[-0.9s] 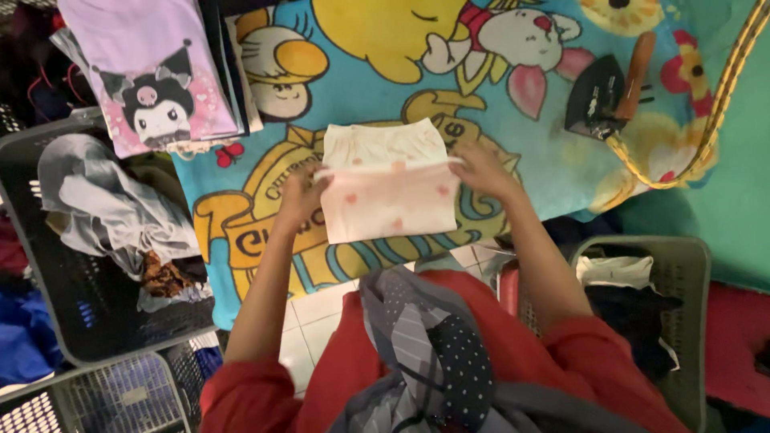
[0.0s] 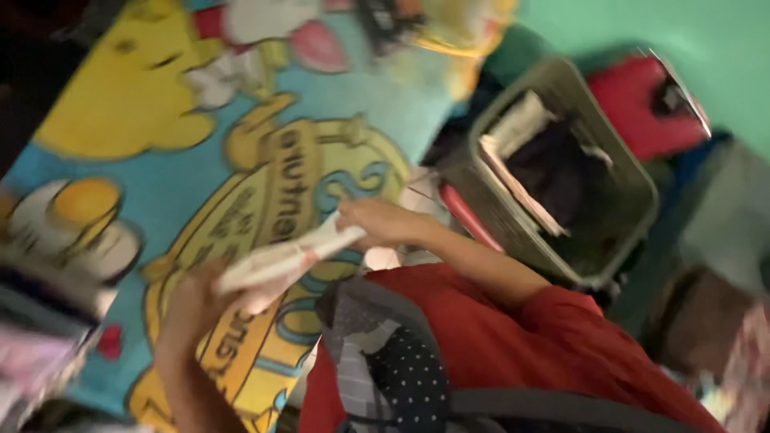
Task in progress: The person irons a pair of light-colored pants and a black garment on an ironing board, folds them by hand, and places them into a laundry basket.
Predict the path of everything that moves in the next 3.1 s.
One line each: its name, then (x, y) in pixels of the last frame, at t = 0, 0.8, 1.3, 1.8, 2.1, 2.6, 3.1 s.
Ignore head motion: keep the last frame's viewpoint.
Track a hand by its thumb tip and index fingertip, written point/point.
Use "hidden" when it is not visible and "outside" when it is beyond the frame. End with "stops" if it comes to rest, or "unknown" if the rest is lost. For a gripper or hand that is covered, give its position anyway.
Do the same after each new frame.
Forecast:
light pants with pink spots: (289, 262) (591, 144) (555, 166) (545, 179) (550, 179) (528, 164) (528, 164)
left hand: (249, 285)/(236, 257) (545, 141)/(557, 140) (514, 163)/(523, 153) (552, 115)/(549, 107) (554, 111)/(552, 100) (557, 151)/(567, 125) (480, 175)/(476, 158)
right hand: (360, 240)/(344, 227) (621, 201)/(625, 181) (569, 209)/(579, 198) (622, 183)/(630, 179) (623, 180)/(637, 175) (574, 170)/(608, 159) (541, 195)/(565, 184)

